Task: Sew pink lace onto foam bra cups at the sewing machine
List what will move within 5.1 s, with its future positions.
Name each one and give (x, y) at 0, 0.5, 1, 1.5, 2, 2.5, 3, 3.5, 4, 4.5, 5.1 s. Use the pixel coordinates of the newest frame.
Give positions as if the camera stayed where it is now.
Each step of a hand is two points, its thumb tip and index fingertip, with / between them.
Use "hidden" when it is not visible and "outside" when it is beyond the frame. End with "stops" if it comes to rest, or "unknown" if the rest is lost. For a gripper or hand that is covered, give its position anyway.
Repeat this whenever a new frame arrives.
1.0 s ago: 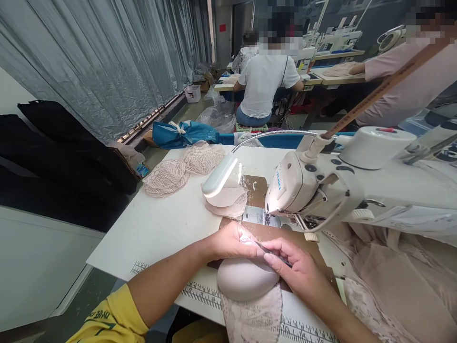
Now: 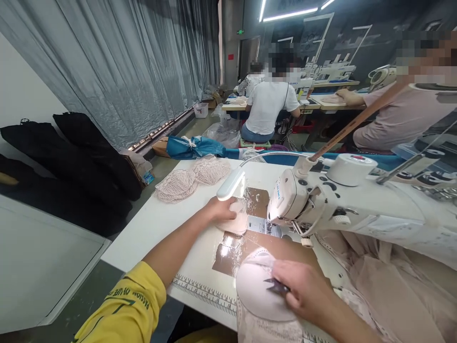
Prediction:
foam bra cup with pink lace: (263, 293) (270, 302) (278, 313) stops
foam bra cup with pink lace: (233, 218) (227, 252) (224, 267) (231, 277) (231, 279) (233, 281) (230, 267) (232, 265) (231, 271) (233, 276) (239, 277)
black metal thread snips: (277, 285) (264, 243) (265, 247) (261, 249) (256, 251) (257, 250) (262, 242) (260, 245) (259, 249) (262, 251) (270, 240)
left hand: (236, 216)/(235, 209) (233, 224)/(229, 227) (253, 256)/(250, 243) (252, 252)/(252, 253) (253, 256)/(249, 257) (249, 258)/(247, 257) (233, 239)/(230, 241) (247, 240)/(246, 243) (252, 251)/(238, 251) (253, 251)/(245, 253) (255, 255)/(239, 251)
right hand: (288, 289)/(283, 294) (253, 246)/(252, 238) (250, 246)/(247, 246) (259, 246)/(252, 243) (253, 252)/(250, 253) (251, 249)/(249, 241) (253, 243)/(252, 248) (261, 241)/(255, 237) (252, 247)/(250, 247) (251, 247)/(250, 246) (260, 238)/(259, 242)

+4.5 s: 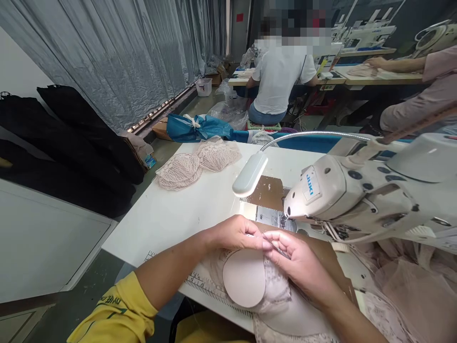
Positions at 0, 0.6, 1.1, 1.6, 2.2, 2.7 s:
foam bra cup with pink lace: (245, 276) (251, 278) (250, 279) (250, 279) (260, 243) (262, 245)
black metal thread snips: (278, 250) (289, 237) (277, 249) (286, 250) (294, 251) (288, 248)
left hand: (270, 251)/(258, 250) (271, 255)/(251, 248) (271, 251)/(255, 252) (273, 253)/(261, 256) (260, 212)/(262, 211) (276, 253)/(280, 230)
right hand: (267, 246)/(264, 242) (278, 235)/(274, 238) (272, 249)/(266, 247) (273, 243)/(275, 247) (301, 253)/(281, 237) (300, 255)/(281, 234)

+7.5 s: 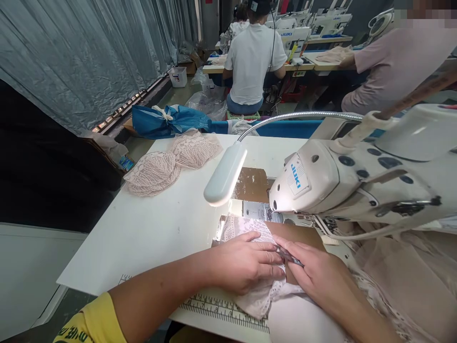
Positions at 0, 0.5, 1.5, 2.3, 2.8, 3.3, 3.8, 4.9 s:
foam bra cup with pink lace: (251, 265) (254, 269) (254, 256) (256, 254) (250, 237) (248, 235) (245, 227) (245, 216)
black metal thread snips: (288, 256) (328, 280) (273, 244) (275, 242) (278, 248) stops
left hand: (264, 278)/(285, 276) (263, 260)/(278, 250) (266, 252)/(268, 219) (269, 252)/(271, 221) (255, 249)/(272, 228) (255, 245)/(271, 228) (261, 240)/(271, 231) (261, 231)/(271, 220)
right hand: (295, 256)/(272, 236) (315, 273)/(304, 266) (288, 248)/(269, 227) (288, 247)/(269, 227) (289, 247)/(269, 230) (286, 246)/(268, 228) (288, 249)/(268, 231) (290, 249)/(269, 228)

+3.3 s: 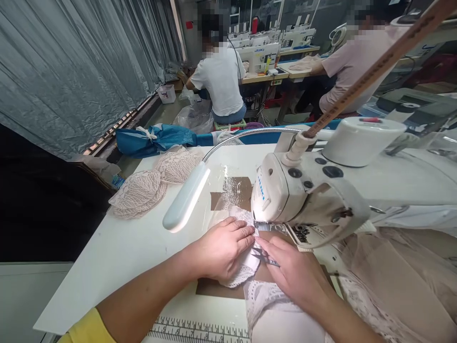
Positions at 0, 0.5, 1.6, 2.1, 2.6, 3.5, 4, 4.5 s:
foam bra cup with pink lace: (278, 319) (278, 319) (278, 319) hidden hidden (120, 202) hidden hidden
foam bra cup with pink lace: (236, 248) (232, 240) (231, 228) (228, 223) (176, 257) (166, 167) hidden hidden
black metal thread snips: (266, 256) (266, 259) (268, 258) hidden hidden hidden outside outside
left hand: (242, 258)/(257, 238) (247, 252)/(258, 242) (248, 242)/(257, 229) (241, 244)/(253, 224) (169, 254)/(177, 244) (147, 206)/(142, 186) (181, 167)/(175, 157) (195, 202)/(194, 191)

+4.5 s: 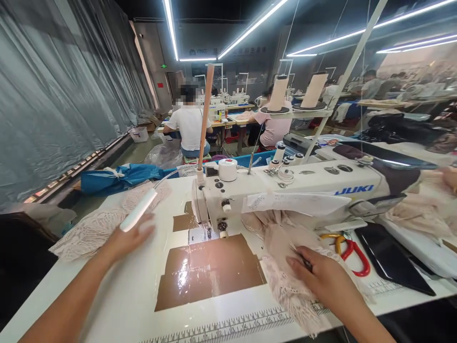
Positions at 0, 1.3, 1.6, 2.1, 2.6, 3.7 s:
black metal thread snips: (304, 260) (203, 340) outside (235, 284) (272, 280) (272, 280)
foam bra cup with pink lace: (296, 295) outside outside outside (69, 322) (69, 322)
foam bra cup with pink lace: (286, 276) (120, 319) (133, 310) (140, 294) hidden outside
left hand: (155, 225)/(156, 217) outside/(176, 298) outside/(181, 338) outside/(160, 310) unknown
right hand: (292, 256)/(293, 259) (204, 333)/(199, 315) (168, 342)/(169, 326) (230, 285)/(228, 271) (230, 311)/(220, 284) (215, 332)/(212, 323)

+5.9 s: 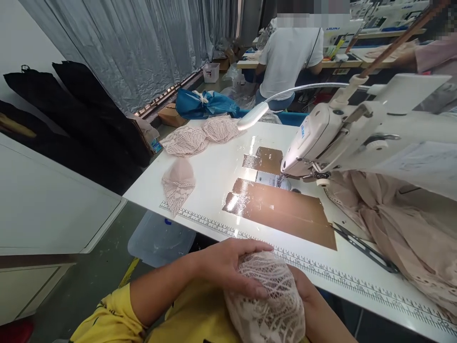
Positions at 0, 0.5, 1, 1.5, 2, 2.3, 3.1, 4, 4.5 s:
foam bra cup with pink lace: (266, 300) (268, 280) (275, 281) (292, 272) (277, 240) (255, 257) (252, 248) (266, 239) (253, 173)
left hand: (260, 302)/(273, 258) (265, 273)/(266, 271) (269, 287)/(282, 253) (224, 227)/(244, 229) (262, 283)/(253, 276) (248, 268)/(257, 225) (256, 241)/(253, 241) (271, 223)/(263, 227) (256, 176)/(251, 183)
right hand: (263, 291)/(256, 283) (292, 258)/(274, 262) (271, 270)/(278, 279) (311, 258)/(310, 259) (301, 231)/(295, 231) (263, 253)/(265, 260) (259, 233)/(263, 249) (273, 215)/(276, 229) (309, 201)/(303, 205)

